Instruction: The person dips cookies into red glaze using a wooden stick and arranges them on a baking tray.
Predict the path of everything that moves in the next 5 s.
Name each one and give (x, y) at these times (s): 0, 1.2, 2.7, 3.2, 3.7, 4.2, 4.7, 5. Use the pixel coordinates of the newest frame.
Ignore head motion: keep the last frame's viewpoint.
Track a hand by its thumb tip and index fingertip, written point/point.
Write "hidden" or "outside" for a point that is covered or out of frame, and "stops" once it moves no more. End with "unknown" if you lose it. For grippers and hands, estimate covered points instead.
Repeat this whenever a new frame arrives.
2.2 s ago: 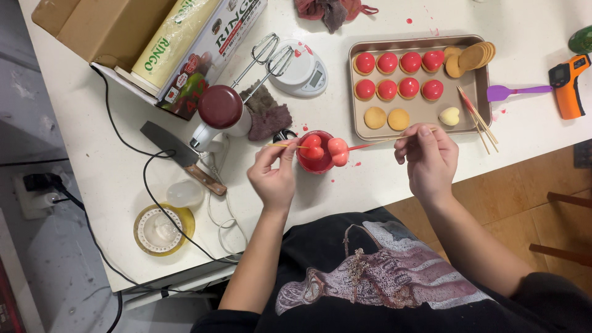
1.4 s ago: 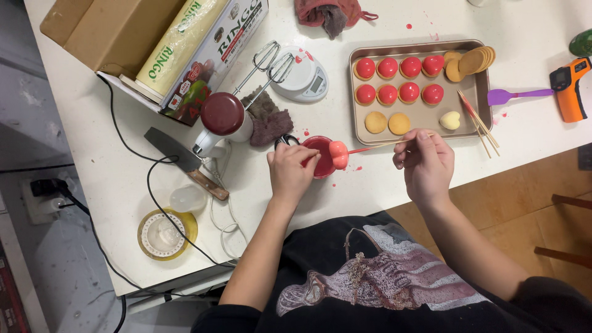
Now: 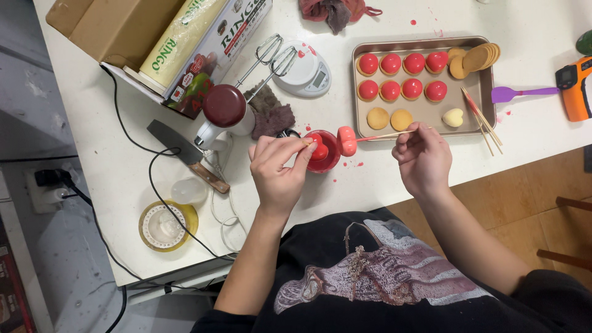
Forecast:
heart-shaped treat on a wooden skewer: (316, 146) (318, 144) (320, 149) (316, 151) (305, 157) (308, 151) (318, 148) (316, 149)
left hand: (314, 145)/(309, 142) (305, 146)/(300, 142) (317, 147)/(312, 142) (316, 153)/(314, 149) (306, 157)/(304, 153) (296, 153)/(291, 150) (305, 145)/(300, 143) (312, 147)/(308, 145)
right hand: (424, 125)/(415, 129) (411, 129)/(405, 133) (416, 126)/(408, 130) (416, 125)/(408, 129) stops

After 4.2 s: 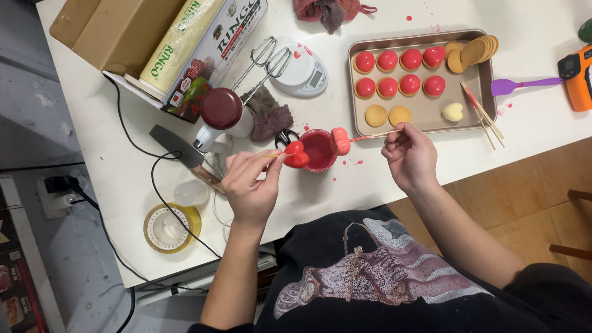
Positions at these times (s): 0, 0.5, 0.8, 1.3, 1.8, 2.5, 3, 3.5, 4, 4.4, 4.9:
heart-shaped treat on a wooden skewer: (296, 154) (306, 151) (305, 152) (308, 155) (308, 152) (300, 169) (276, 179) (286, 157) (296, 150) (305, 145) (306, 143)
heart-shaped treat on a wooden skewer: (340, 142) (341, 141) (337, 140) (335, 140) (335, 139) (335, 141) (331, 143) (311, 155) stops
left hand: (285, 157)/(279, 154) (293, 148)/(288, 146) (301, 150)/(297, 148) (304, 148)/(300, 146) (307, 151)/(302, 149) (300, 169)/(297, 167) (275, 176)/(270, 173) (277, 156)/(269, 154) (292, 150)/(285, 149) (299, 139)/(292, 141) (303, 138)/(296, 140)
right hand: (409, 124)/(400, 129) (410, 123)/(402, 129) (407, 122)/(398, 127) (405, 123)/(395, 129) (404, 123)/(395, 128) (404, 125)/(394, 130) (403, 123)/(392, 129) (329, 143)/(326, 143) (326, 162)/(323, 146) (341, 155)/(336, 147) (327, 164)/(317, 146)

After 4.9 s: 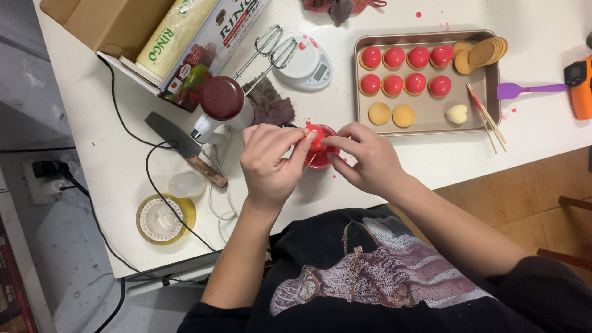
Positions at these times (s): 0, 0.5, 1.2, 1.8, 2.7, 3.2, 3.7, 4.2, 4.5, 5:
heart-shaped treat on a wooden skewer: (314, 138) (311, 139) (327, 131) (343, 133) (341, 142) (351, 138) (349, 132) (335, 142) (330, 145) (340, 146)
heart-shaped treat on a wooden skewer: (320, 156) (320, 156) (321, 150) (316, 153) (314, 145) (322, 138) (313, 139) stops
left hand: (312, 133)/(305, 134) (314, 151)/(308, 147) (316, 150)/(306, 130) (314, 163)/(313, 155) (306, 147)/(304, 139) (287, 143)/(287, 139) (240, 152)/(248, 147) stops
right hand: (332, 160)/(323, 141) (353, 148)/(354, 136) (346, 128)/(348, 123) (422, 120)/(408, 126) (409, 126)/(399, 133) (441, 120)/(426, 125) (448, 115)/(434, 120) (388, 132)/(384, 138) (360, 143)/(362, 142) (357, 142)/(363, 139)

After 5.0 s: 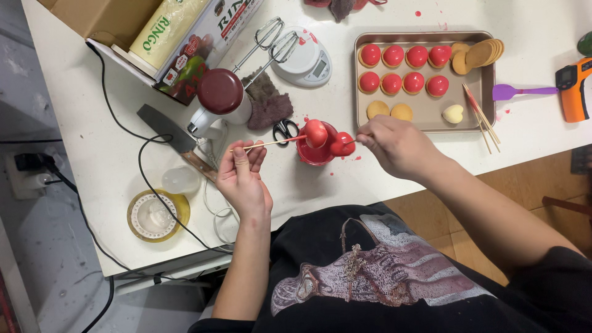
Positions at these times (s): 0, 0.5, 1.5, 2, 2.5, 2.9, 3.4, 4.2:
heart-shaped treat on a wooden skewer: (342, 144) (351, 137) (330, 145) (351, 147) (337, 145) (342, 144) (362, 138) (346, 125)
right hand: (360, 140)/(365, 137) (395, 119)/(397, 128) (357, 134)/(359, 135) (367, 134)/(371, 133) (358, 139)/(362, 136) (359, 139)/(363, 135) (418, 107)/(415, 117) (427, 110)/(412, 114)

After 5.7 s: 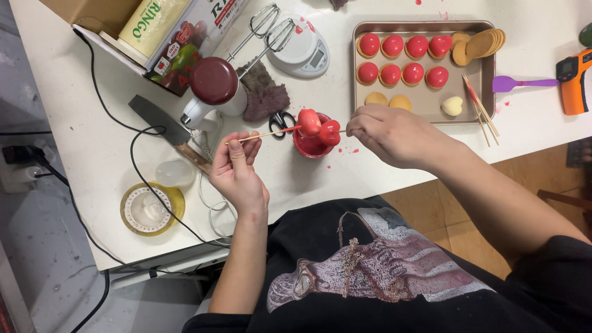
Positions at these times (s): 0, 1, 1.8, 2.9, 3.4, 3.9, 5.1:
heart-shaped treat on a wooden skewer: (329, 133) (345, 136) (395, 97) (371, 102) (369, 104) (369, 105) (379, 107)
heart-shaped treat on a wooden skewer: hidden hidden (313, 125) (302, 125) (301, 124) (302, 123) (317, 125)
right hand: (356, 137)/(356, 132) (369, 134)/(368, 127) (458, 96)/(446, 91) (396, 101)/(391, 97) (394, 102)/(389, 98) (395, 104)/(390, 99) (433, 109)/(436, 91)

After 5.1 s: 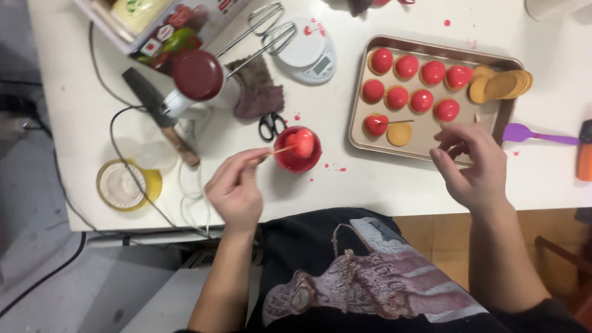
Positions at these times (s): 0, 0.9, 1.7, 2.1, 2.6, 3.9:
heart-shaped treat on a wooden skewer: (302, 143) (313, 156) (307, 160) (299, 156) (312, 154) (304, 146)
left hand: (246, 153)/(252, 150) (314, 165)/(321, 162) (321, 176)/(330, 167) (270, 174)/(266, 159) (248, 175)/(247, 167) (239, 197)/(240, 190)
right hand: (435, 148)/(444, 131) (406, 232)/(408, 219) (316, 182)/(319, 159) (327, 175)/(321, 169) (387, 165)/(371, 164) (313, 134)/(316, 135)

